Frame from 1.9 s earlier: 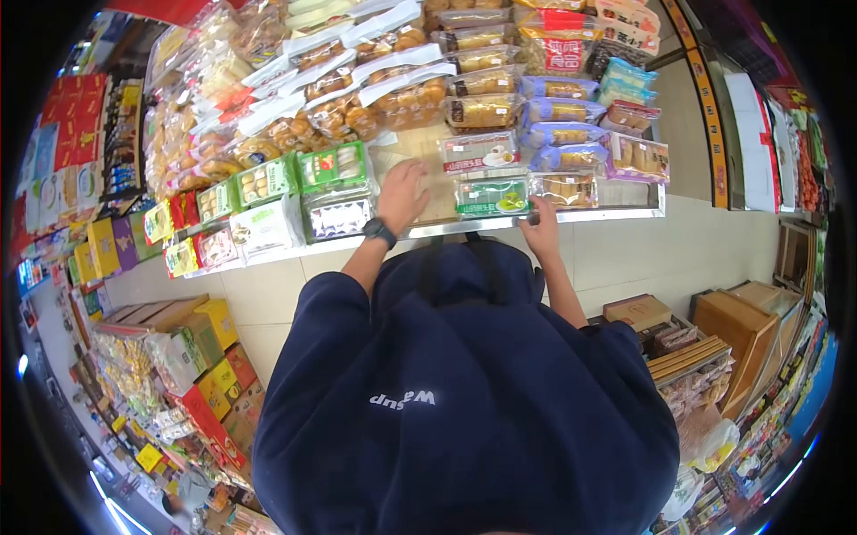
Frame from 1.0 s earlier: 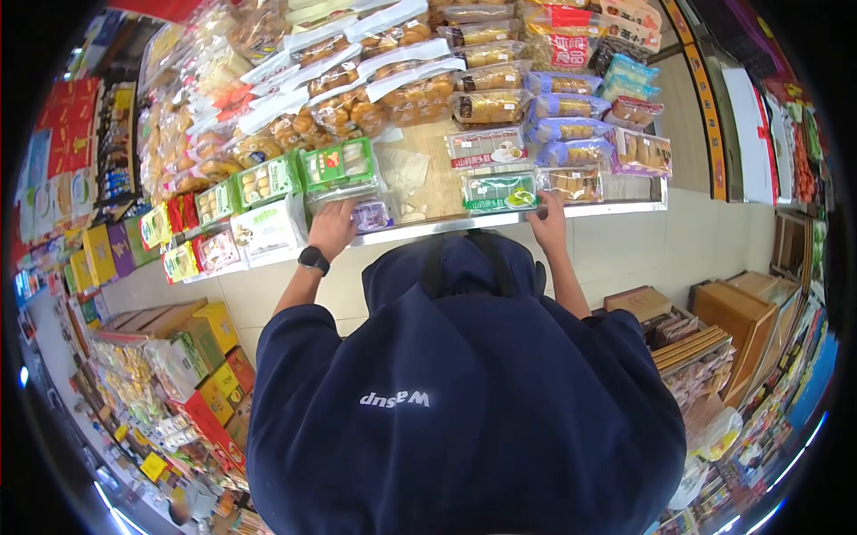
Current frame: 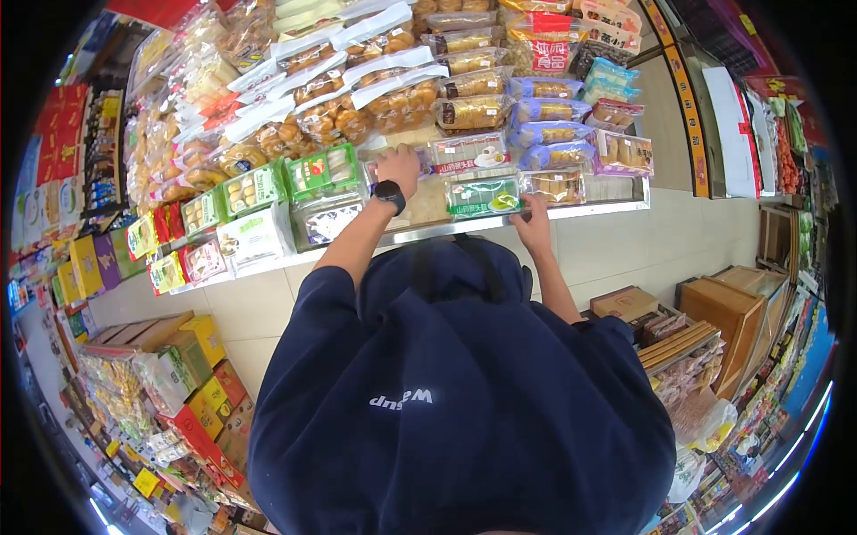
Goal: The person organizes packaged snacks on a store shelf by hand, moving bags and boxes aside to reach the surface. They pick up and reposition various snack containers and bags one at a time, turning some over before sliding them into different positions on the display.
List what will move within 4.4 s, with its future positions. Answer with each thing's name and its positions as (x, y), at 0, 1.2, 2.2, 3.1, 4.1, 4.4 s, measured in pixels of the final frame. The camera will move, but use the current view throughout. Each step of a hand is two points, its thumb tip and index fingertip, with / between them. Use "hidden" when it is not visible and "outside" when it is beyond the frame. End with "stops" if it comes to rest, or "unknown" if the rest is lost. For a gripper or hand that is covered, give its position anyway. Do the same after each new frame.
purple-label clear snack box: (332, 222) (337, 218) (399, 163) (400, 164) hidden hidden
purple-label clear snack box: hidden hidden (333, 216) (340, 220) (400, 164) (399, 162)
left hand: (405, 168)/(407, 155) (332, 236)/(335, 210) (403, 173)/(404, 158) (342, 236)/(346, 208) (406, 180)/(407, 158) (409, 168)/(414, 155)

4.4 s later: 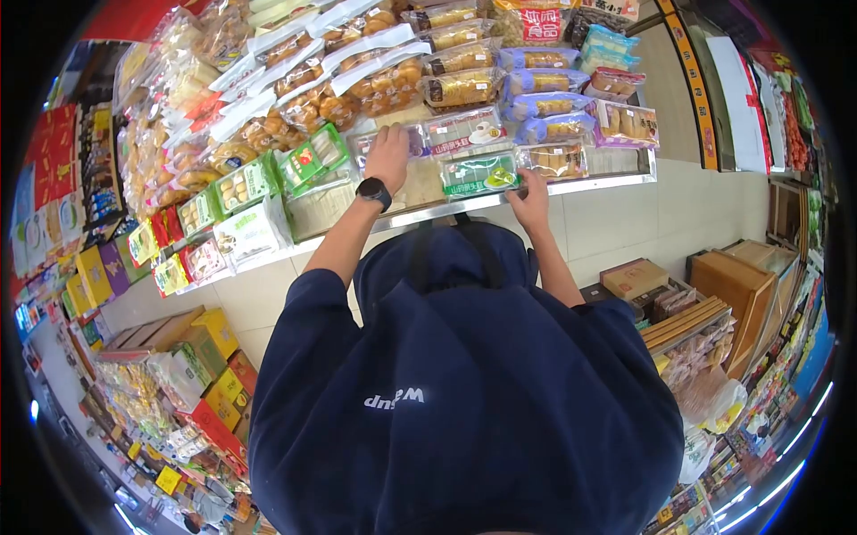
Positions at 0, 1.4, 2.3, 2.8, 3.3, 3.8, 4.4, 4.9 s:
bright green pastry pack with red mark: (312, 158) (312, 158) (346, 191) (407, 186) (402, 184) (400, 191) (389, 194) (389, 194)
left hand: (398, 150)/(403, 137) (405, 159)/(400, 118) (343, 220)/(333, 175) (403, 206)/(399, 166) (391, 209)/(388, 170) (380, 211)/(391, 182) (241, 280)/(243, 276) (224, 263)/(237, 254)
right hand: (507, 192)/(518, 170) (506, 196)/(519, 170) (504, 190)/(522, 171) (500, 184)/(521, 167) (494, 184)/(519, 164) (484, 184)/(513, 164) (274, 244)/(263, 211) (263, 260)/(226, 231)

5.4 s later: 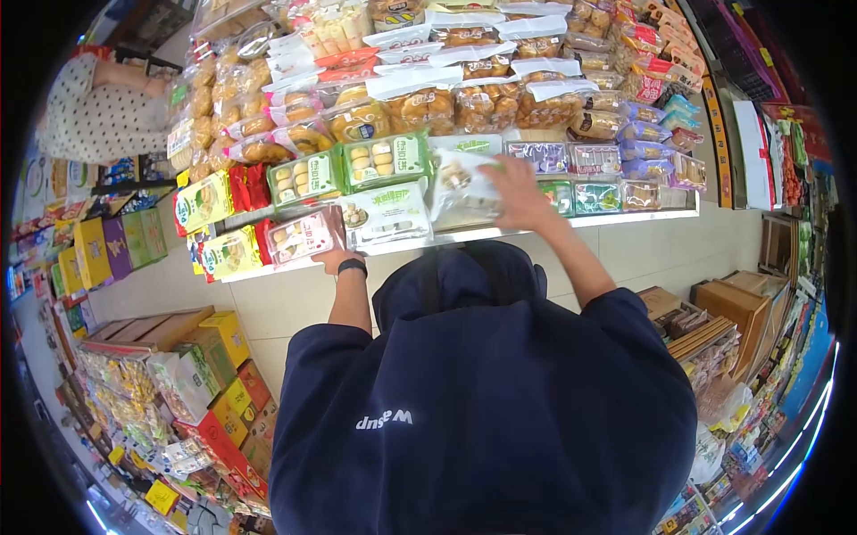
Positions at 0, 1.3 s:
white snack bag with green lettering: (469, 186) (465, 154)
right hand: (499, 218)/(482, 169) (397, 239)/(366, 208)

